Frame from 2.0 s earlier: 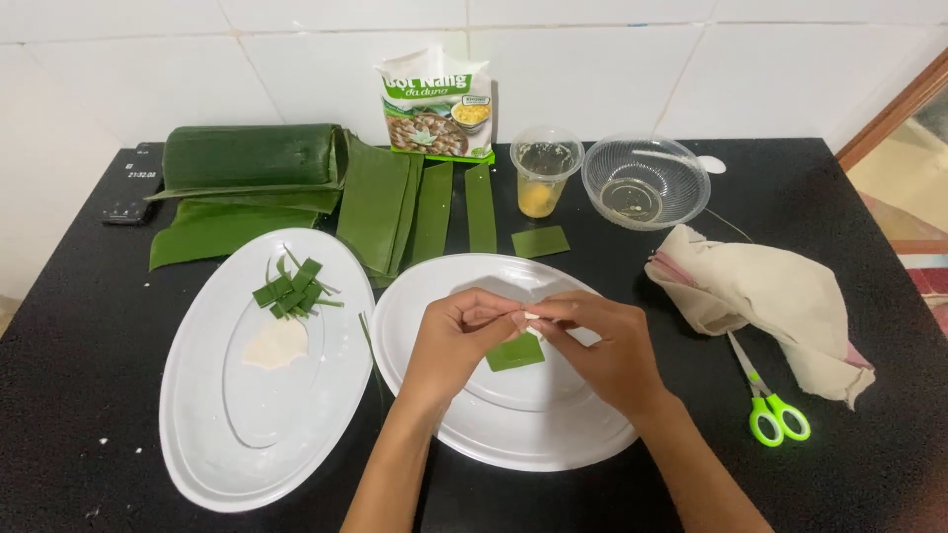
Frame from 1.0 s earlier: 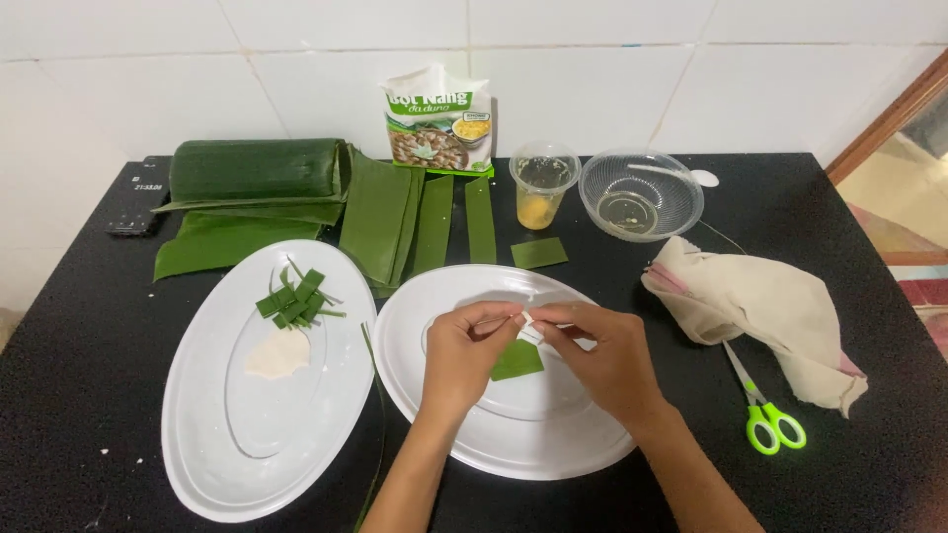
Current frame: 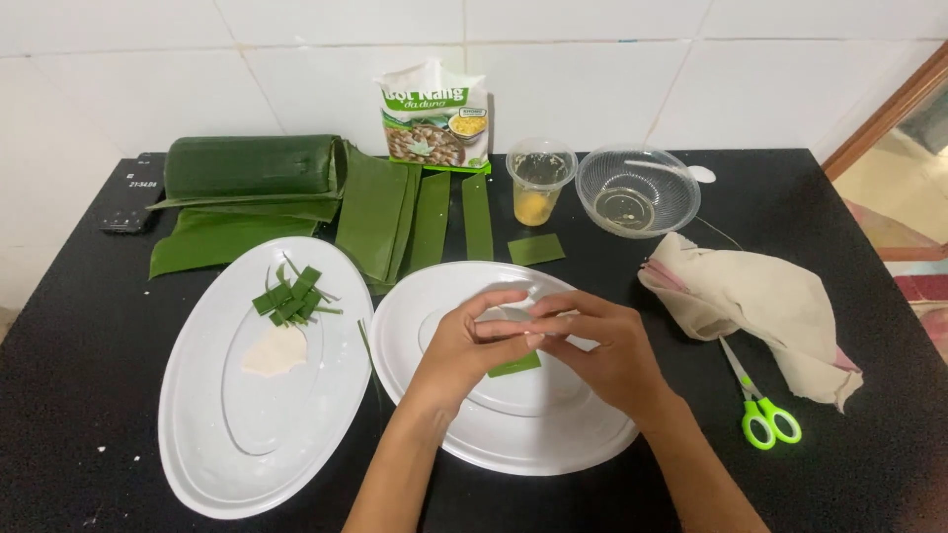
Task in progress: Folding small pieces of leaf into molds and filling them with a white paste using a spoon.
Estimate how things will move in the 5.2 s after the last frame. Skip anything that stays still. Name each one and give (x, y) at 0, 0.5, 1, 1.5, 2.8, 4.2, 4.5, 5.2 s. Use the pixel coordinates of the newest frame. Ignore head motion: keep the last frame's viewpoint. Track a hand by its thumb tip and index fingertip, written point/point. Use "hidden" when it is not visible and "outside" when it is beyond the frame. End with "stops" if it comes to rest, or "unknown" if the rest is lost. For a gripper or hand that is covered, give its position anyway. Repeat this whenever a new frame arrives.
left hand: (543, 346)/(528, 297) (544, 348)/(524, 293) (542, 348)/(521, 293) (532, 332)/(520, 303) (538, 347)/(519, 295) (536, 336)/(511, 288) (534, 329)/(523, 300) (527, 326)/(529, 312)

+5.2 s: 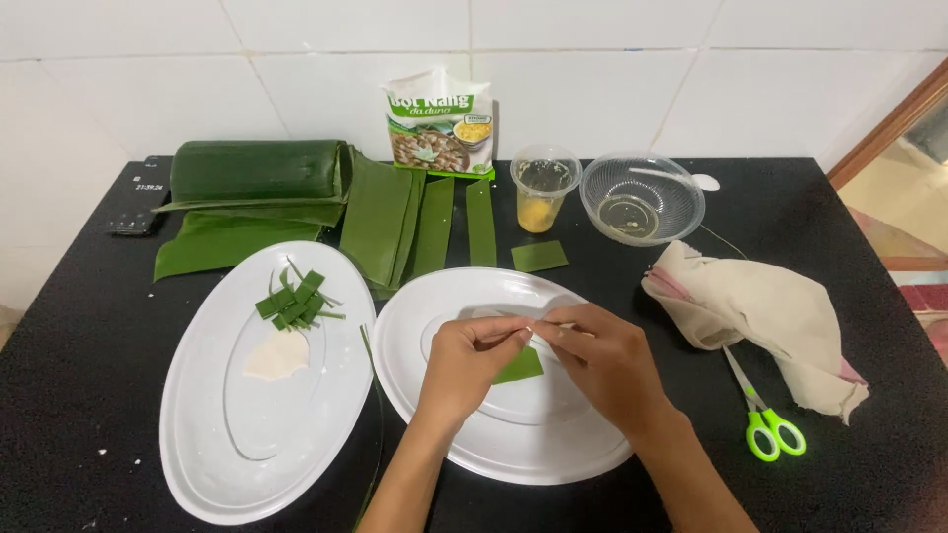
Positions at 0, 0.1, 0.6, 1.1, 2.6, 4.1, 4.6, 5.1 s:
left hand: (532, 334)/(534, 320) (533, 336)/(534, 320) (536, 341)/(522, 299) (547, 352)/(526, 301) (539, 344)/(524, 302) (542, 348)/(526, 301) (546, 354)/(525, 303) (542, 351)/(517, 314)
right hand: (544, 332)/(534, 327) (539, 333)/(528, 327) (539, 340)/(529, 322) (538, 345)/(527, 337) (542, 337)/(531, 331) (537, 339)/(526, 329) (533, 344)/(523, 338) (529, 348)/(520, 337)

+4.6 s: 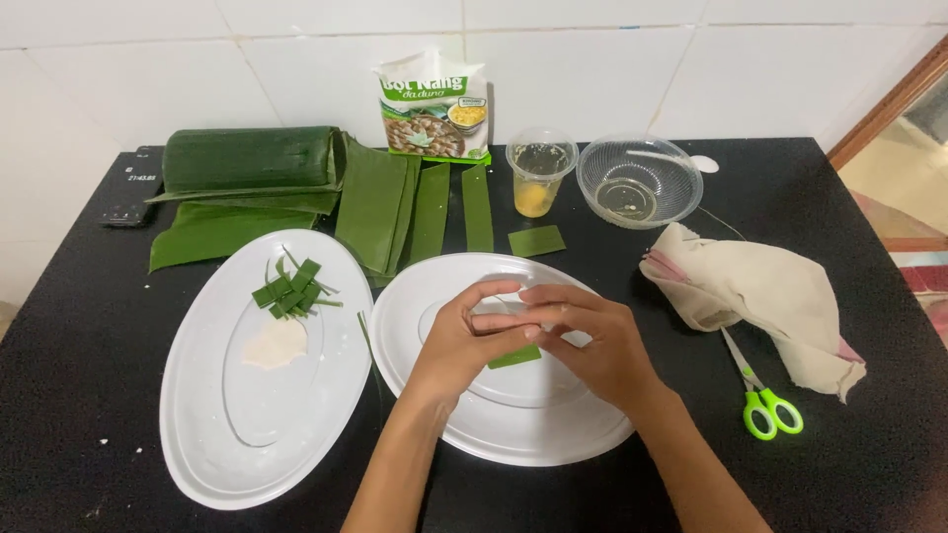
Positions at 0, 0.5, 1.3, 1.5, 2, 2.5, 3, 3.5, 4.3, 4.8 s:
small rectangular banana leaf piece: (515, 355) (515, 355) (510, 350) (505, 356) (505, 365) (501, 356) stops
small piece of white dough: (535, 327) (528, 328) (529, 319) (522, 332) (507, 359) stops
left hand: (542, 337)/(521, 287) (538, 334)/(513, 299) (486, 355)/(493, 341) (477, 343)/(496, 338) (486, 344)/(496, 340) (501, 381)/(498, 333) (495, 380)/(502, 342) stops
right hand: (529, 328)/(519, 322) (525, 332)/(516, 321) (543, 329)/(528, 313) (532, 338)/(515, 327) (512, 353)/(507, 351) (514, 352)/(510, 351) (526, 363)/(518, 358) (525, 379)/(512, 371) (521, 382)/(509, 372) (509, 363)/(502, 355)

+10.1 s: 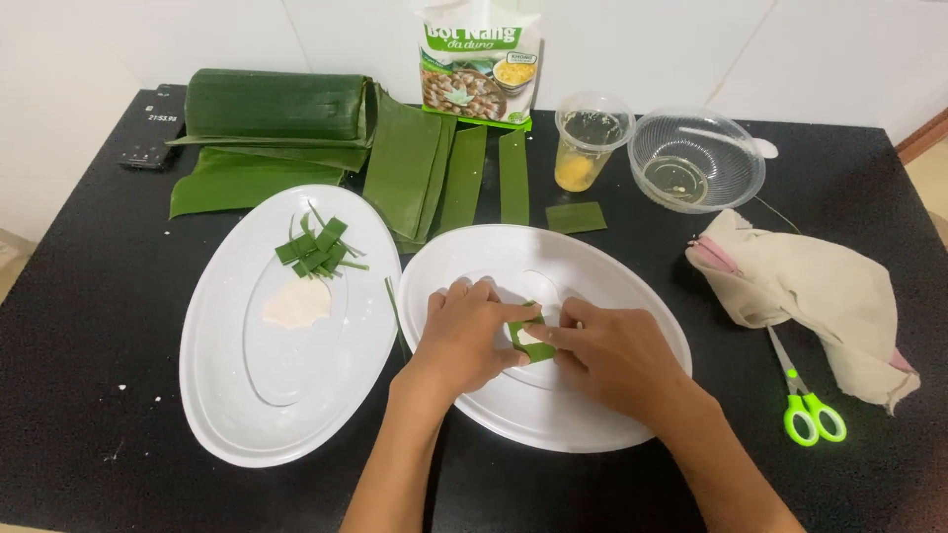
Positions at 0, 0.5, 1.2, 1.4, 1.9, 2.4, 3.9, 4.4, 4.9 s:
white plastic spoon: hidden hidden hidden hidden hidden (634, 186) (616, 161) (604, 162) (711, 127)
left hand: (519, 357)/(534, 318) (519, 357)/(536, 316) (520, 357)/(536, 318) (520, 357)/(536, 316) (521, 355)/(538, 315) (536, 256)/(534, 210) (594, 159)/(564, 72) (599, 154)/(571, 80) (595, 198)/(568, 136)
right hand: (557, 351)/(538, 335) (566, 351)/(547, 334) (563, 355)/(544, 340) (563, 350)/(546, 337) (572, 312)/(573, 300) (646, 198)/(649, 187) (627, 178)/(618, 164) (613, 176)/(601, 162) (756, 100)/(721, 120)

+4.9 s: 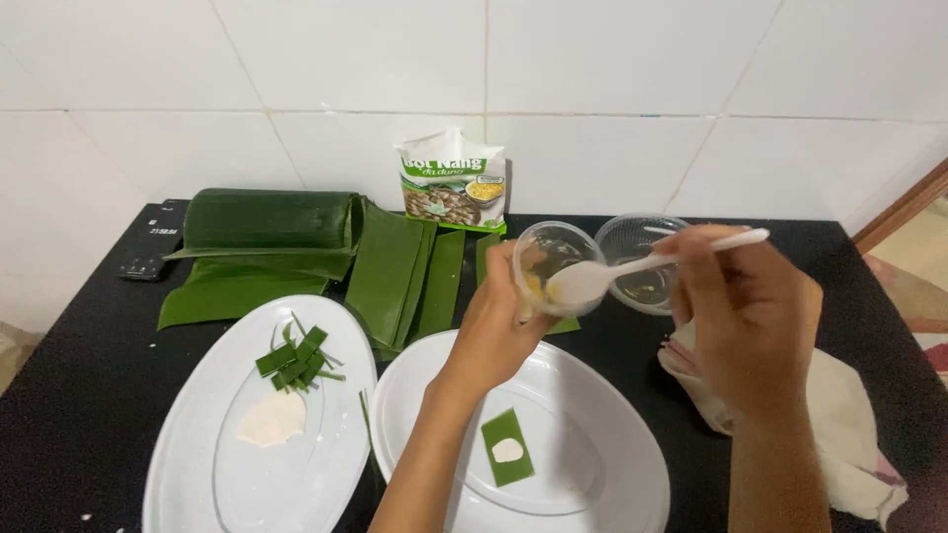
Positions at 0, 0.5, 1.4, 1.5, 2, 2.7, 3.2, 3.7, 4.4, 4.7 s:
white plastic spoon: (652, 262) (576, 350) (508, 386) (506, 388) (509, 387) (507, 396) (515, 408) (515, 409) (533, 365) (577, 352)
left hand: (560, 311)/(531, 255) (514, 292)/(495, 249) (478, 466)/(505, 433) (479, 467)/(507, 436) (482, 469)/(504, 441) (500, 473)/(493, 441) (501, 471)/(494, 438) (501, 471)/(494, 437) (498, 465)/(492, 435) (496, 425)/(494, 401)
right hand: (686, 242)/(660, 255) (575, 324)/(580, 346) (503, 363)/(501, 386) (502, 365)/(500, 386) (504, 365)/(502, 384) (502, 374)/(518, 401) (511, 396)/(511, 417) (511, 400)/(502, 417) (540, 355)/(532, 360) (585, 356)/(586, 344)

